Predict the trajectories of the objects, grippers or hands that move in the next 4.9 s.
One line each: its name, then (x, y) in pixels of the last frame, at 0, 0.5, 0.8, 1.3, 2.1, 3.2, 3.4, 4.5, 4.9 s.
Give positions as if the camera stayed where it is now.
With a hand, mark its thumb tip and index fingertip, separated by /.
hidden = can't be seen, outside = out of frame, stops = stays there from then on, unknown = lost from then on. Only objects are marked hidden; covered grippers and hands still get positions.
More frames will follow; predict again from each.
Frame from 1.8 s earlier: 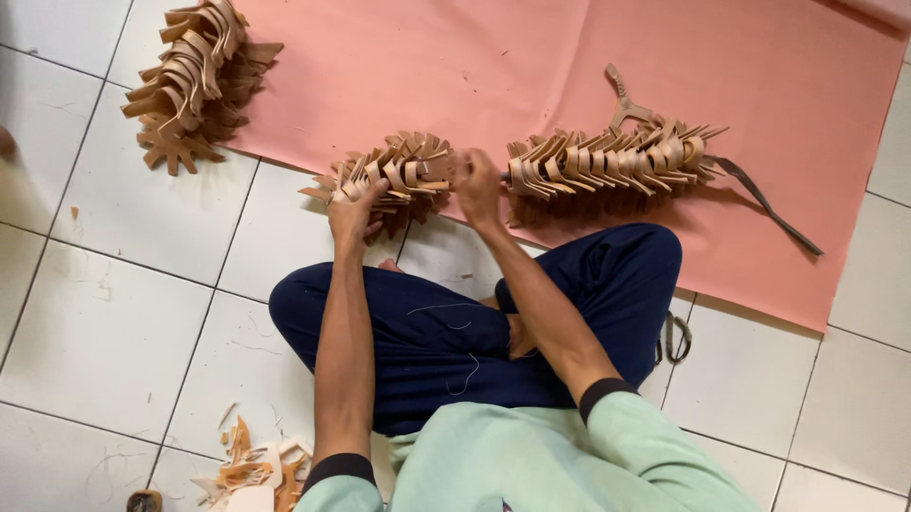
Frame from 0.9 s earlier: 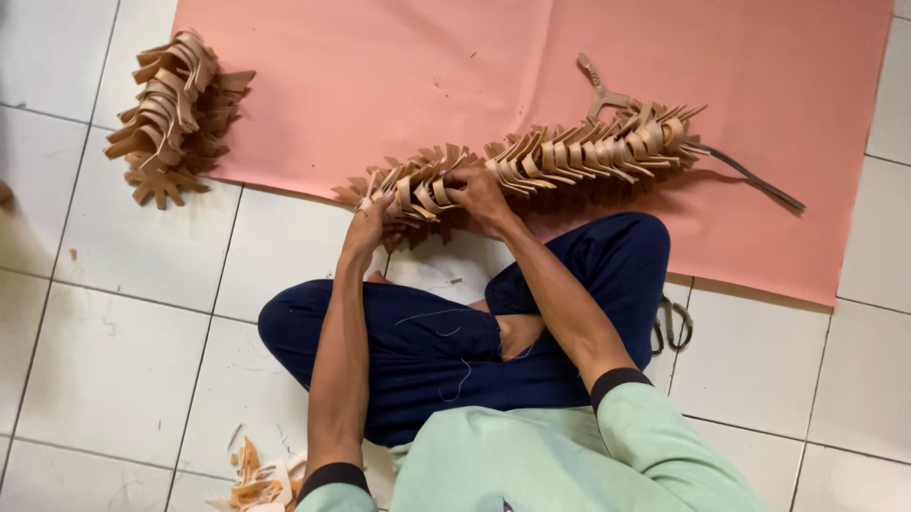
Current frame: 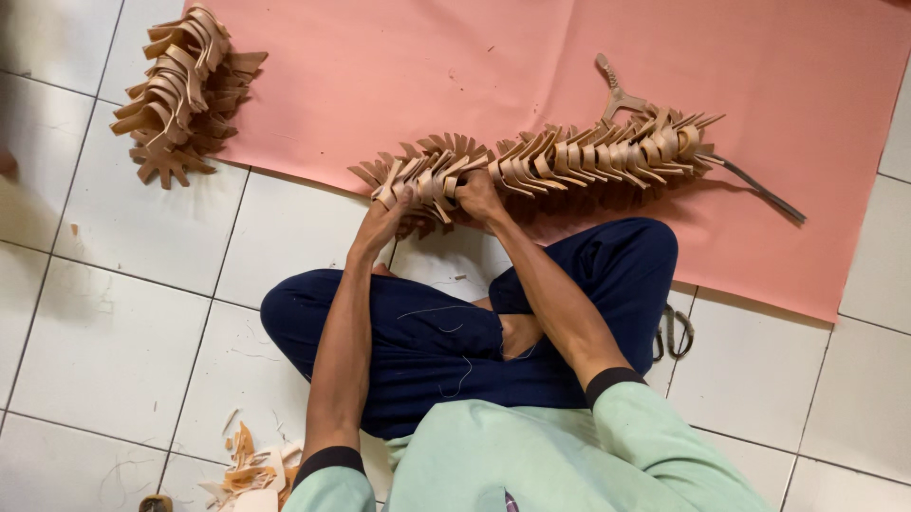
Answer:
long garland of tan cutouts on a dark cord: (601, 155) (615, 151) (618, 153) (620, 154) (611, 156) (619, 153) (611, 151) (577, 159) (580, 165)
short bunch of folded tan cutouts: (424, 182) (423, 183) (427, 184) (455, 191) (453, 197) (451, 196) (449, 195) hidden hidden
left hand: (410, 182)/(415, 181) (395, 170)/(413, 186) (385, 174)/(409, 181) (418, 172)/(432, 192) (410, 177)/(423, 198) (411, 177)/(426, 197) (410, 176)/(427, 195) (435, 190)/(434, 189) (418, 189)/(420, 183)
right hand: (428, 178)/(429, 177) (465, 157)/(459, 139) (523, 196)/(499, 133) (531, 191)/(505, 146) (503, 194)/(494, 177) (491, 144)/(502, 142) (501, 183)/(498, 159) (439, 241)/(432, 175) (443, 195)/(431, 168)

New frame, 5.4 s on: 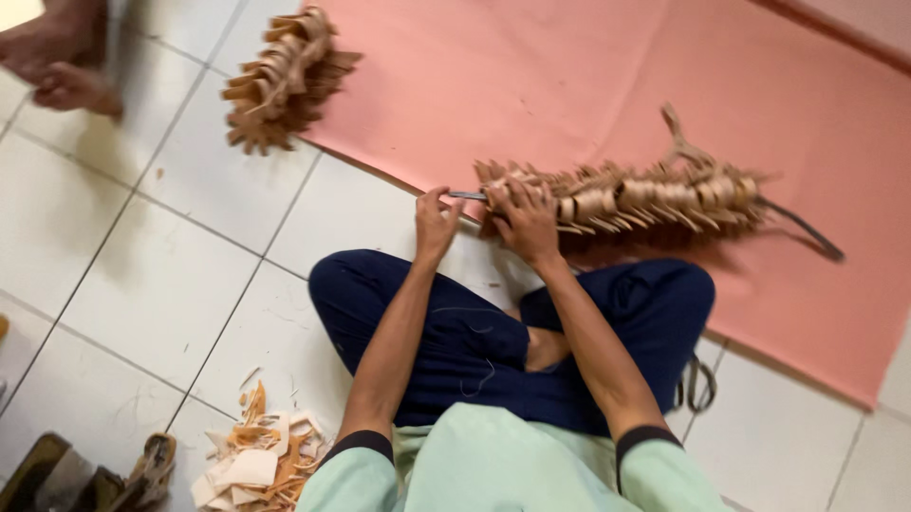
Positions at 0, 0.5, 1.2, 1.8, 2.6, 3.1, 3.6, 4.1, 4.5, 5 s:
thick bunch of folded tan cutouts: (285, 78) (281, 65) (305, 74) (335, 100) (387, 178) (382, 182) (391, 181) (395, 184) (368, 188) (377, 194)
left hand: (463, 186)/(447, 175) (274, 92)/(257, 83) (273, 74)/(290, 13) (298, 76)/(301, 51) (339, 131)/(299, 134) (348, 171)/(343, 183) (363, 181)/(359, 188) (380, 190)/(367, 180) (350, 188)/(338, 175) (351, 189)/(349, 187)
right hand: (488, 215)/(487, 177) (432, 191)/(440, 172) (292, 24)/(342, 9) (313, 48)/(294, 11) (383, 191)/(393, 182) (371, 186)/(374, 174) (367, 187)/(383, 182) (383, 187)/(385, 187) (356, 166)/(363, 173) (434, 188)/(441, 163)

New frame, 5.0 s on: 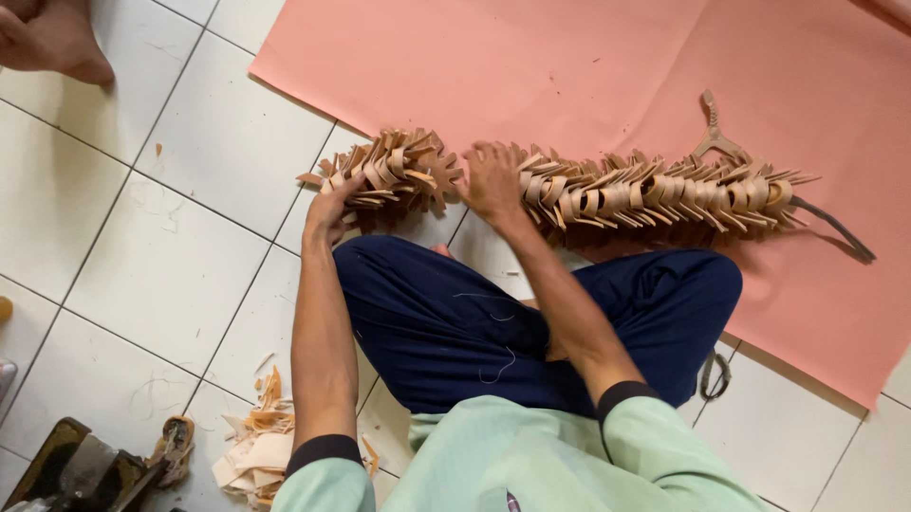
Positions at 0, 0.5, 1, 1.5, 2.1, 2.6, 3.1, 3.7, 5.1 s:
thick bunch of folded tan cutouts: (387, 172) (414, 167) (443, 163) (427, 162) (426, 167) (423, 166) (468, 185) (459, 175) (463, 179)
left hand: (363, 171)/(360, 167) (391, 172)/(390, 166) (429, 171)/(425, 160) (412, 157)/(406, 152) (414, 166)/(408, 151) (408, 163)/(398, 150) (456, 188)/(451, 179) (434, 151)/(431, 147) (453, 197)/(449, 171)
right hand: (451, 173)/(459, 146) (496, 197)/(493, 170) (490, 182)/(475, 165) (485, 181)/(471, 158) (500, 203)/(492, 172) (514, 204)/(510, 184) (510, 203)/(510, 178) (506, 187)/(509, 179) (480, 169)/(471, 162)

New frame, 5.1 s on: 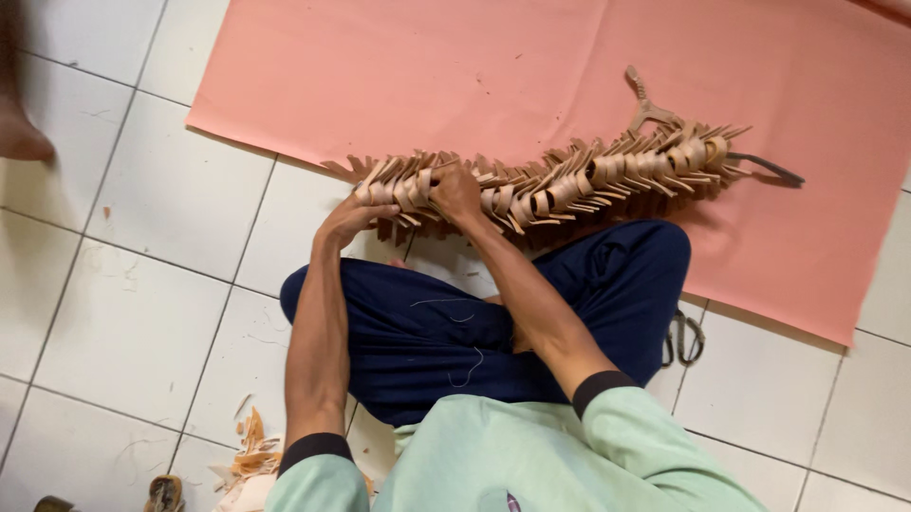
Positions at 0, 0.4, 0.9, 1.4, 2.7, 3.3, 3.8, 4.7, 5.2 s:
long garland of tan cutouts on a dark cord: (576, 182) (555, 195) (556, 192) (551, 191) (556, 185) outside (468, 123) (494, 129) (497, 129)
left hand: (399, 209)/(394, 185) (398, 207)/(402, 187) (397, 203)/(392, 187) (366, 184)/(388, 179) (259, 167)/(266, 171) (211, 40)/(185, 12) (539, 230)/(534, 229) (553, 185)/(537, 188) (535, 189)/(542, 177)
right hand: (419, 178)/(409, 172) (417, 180)/(407, 185) (423, 178)/(425, 185) (482, 190)/(481, 183) (746, 132)/(748, 141) outside (541, 165)/(536, 171) (586, 172)/(570, 176) (554, 169)/(547, 188)

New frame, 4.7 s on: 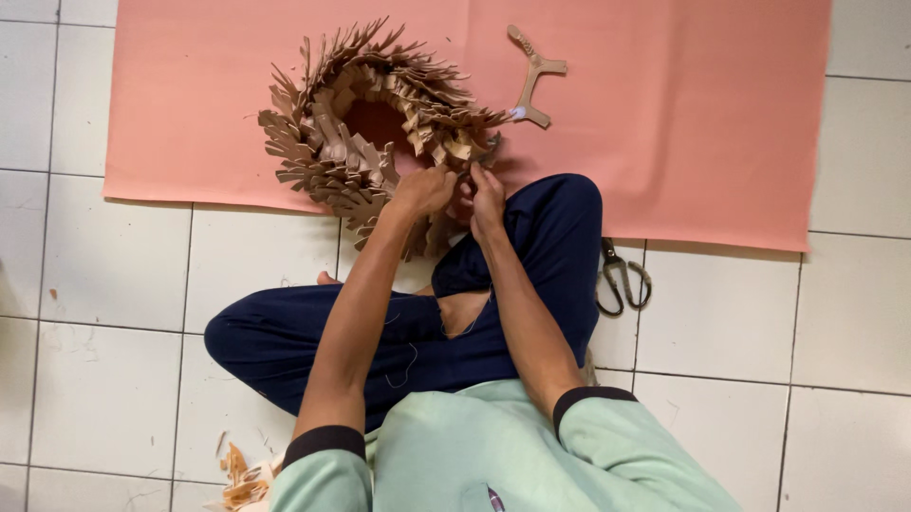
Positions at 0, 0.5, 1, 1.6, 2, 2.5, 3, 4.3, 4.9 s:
long garland of tan cutouts on a dark cord: (377, 128) (380, 127) (383, 128) (377, 134) (369, 137) (369, 137) (366, 136) (367, 149) (370, 148)
left hand: (455, 166)/(446, 172) (440, 174)/(446, 161) (396, 125)/(384, 119) (373, 183)/(372, 182) (410, 216)/(401, 212) (384, 130)/(404, 142) (341, 97)/(364, 107) (400, 165)/(414, 154) (407, 193)/(410, 176)
right hand: (473, 146)/(460, 155) (443, 151)/(440, 172) (448, 173)/(444, 170) (417, 207)/(419, 202) (444, 149)/(428, 152) (403, 160)/(403, 157) (434, 142)/(431, 154) (407, 177)/(405, 170) (408, 183)/(404, 173)

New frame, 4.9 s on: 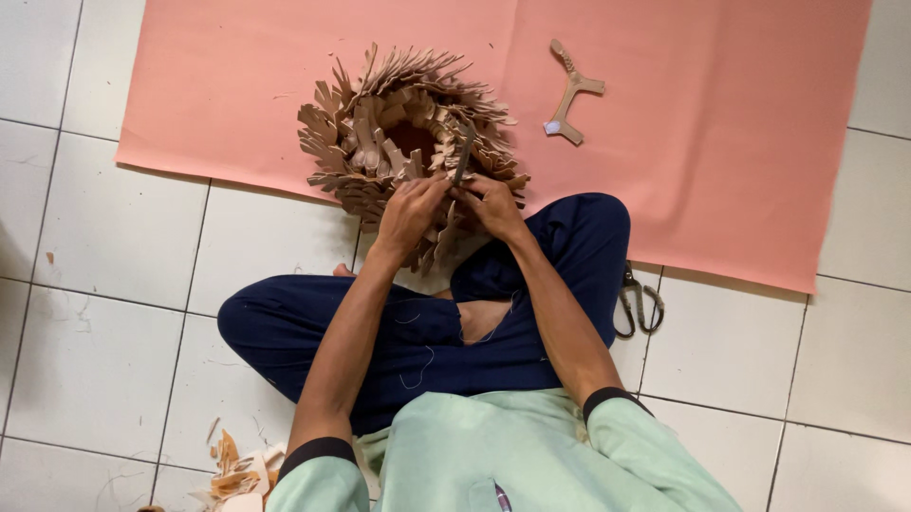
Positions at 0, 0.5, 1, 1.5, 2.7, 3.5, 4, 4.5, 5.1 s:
long garland of tan cutouts on a dark cord: (408, 145) (408, 146) (410, 149) (411, 153) (408, 156) (406, 157) (404, 162) (404, 167) (408, 160)
left hand: (438, 195)/(444, 178) (441, 201)/(441, 188) (439, 206)/(438, 189) (420, 168)/(410, 174) (441, 210)/(431, 205) (444, 213)/(429, 198) (432, 212)/(423, 200) (424, 181)/(424, 176) (440, 228)/(432, 203)
right hand: (444, 185)/(440, 175) (443, 190)/(442, 179) (442, 185)/(436, 182) (446, 181)/(448, 174) (469, 198)/(465, 214) (437, 205)/(419, 175) (430, 200)/(419, 180) (431, 216)/(423, 199) (453, 209)/(426, 188)

